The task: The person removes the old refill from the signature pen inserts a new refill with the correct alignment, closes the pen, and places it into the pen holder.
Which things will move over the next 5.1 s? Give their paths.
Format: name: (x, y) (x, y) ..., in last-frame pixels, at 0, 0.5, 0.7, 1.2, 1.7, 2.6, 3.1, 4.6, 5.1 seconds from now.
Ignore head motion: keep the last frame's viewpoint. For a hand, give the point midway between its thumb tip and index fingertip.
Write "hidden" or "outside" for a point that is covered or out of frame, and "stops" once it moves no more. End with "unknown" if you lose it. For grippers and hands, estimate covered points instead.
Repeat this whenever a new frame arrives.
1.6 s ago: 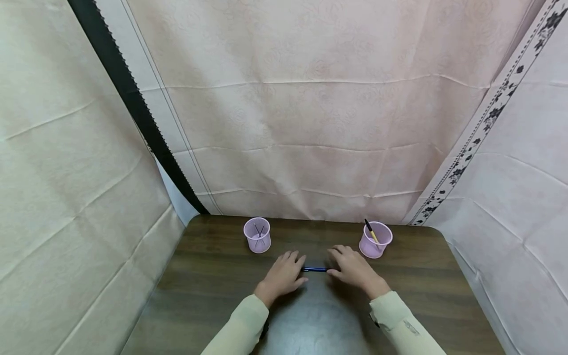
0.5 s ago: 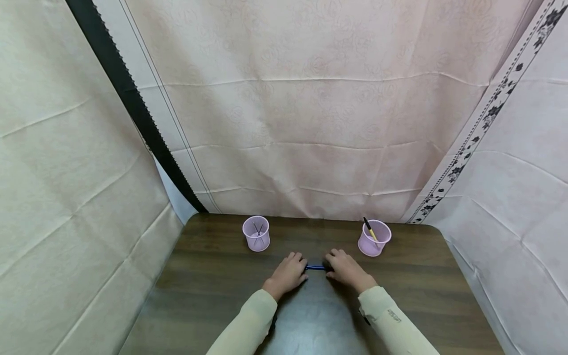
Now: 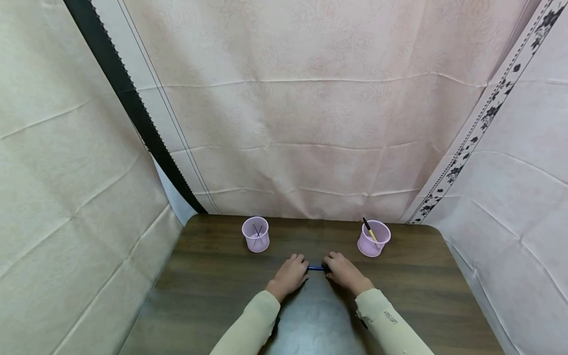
blue pen barrel: (313, 268) (313, 268) (313, 270) (313, 267) (315, 261) (318, 249) (320, 242) stops
black pen grip section with refill: (326, 268) (326, 268) (327, 269) (328, 266) (329, 261) (333, 249) (338, 243) (346, 241) (346, 241)
left hand: (306, 272) (306, 270) (306, 269) (306, 267) (308, 260) (311, 249) (313, 242) stops
right hand: (324, 271) (324, 271) (325, 271) (325, 268) (326, 262) (330, 250) (333, 244) (342, 243) (340, 243)

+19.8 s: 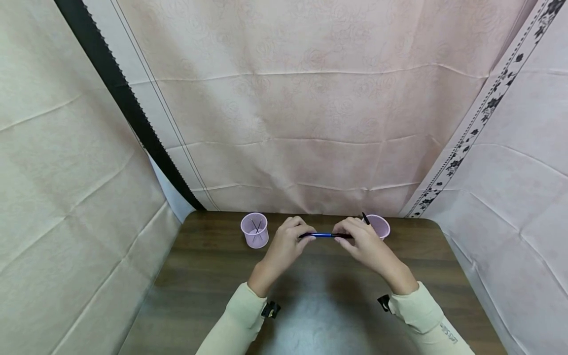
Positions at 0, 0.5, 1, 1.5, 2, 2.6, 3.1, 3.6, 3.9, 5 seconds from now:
blue pen barrel: (317, 235) (317, 235) (316, 234) (315, 235) (312, 233) (305, 234) (302, 240) (303, 247) (305, 252) (311, 285)
left hand: (314, 236) (315, 236) (314, 236) (312, 236) (309, 235) (302, 236) (300, 243) (301, 249) (303, 255) (309, 286)

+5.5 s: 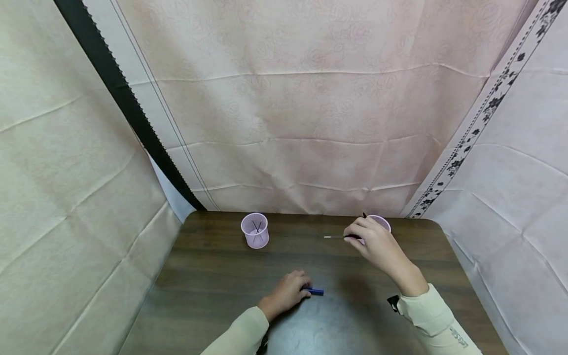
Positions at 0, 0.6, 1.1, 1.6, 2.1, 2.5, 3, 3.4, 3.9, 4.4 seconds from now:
left hand: (309, 292) (308, 293) (308, 294) (309, 288) (306, 272) (307, 263) (305, 253) (306, 245) (310, 236) (319, 234)

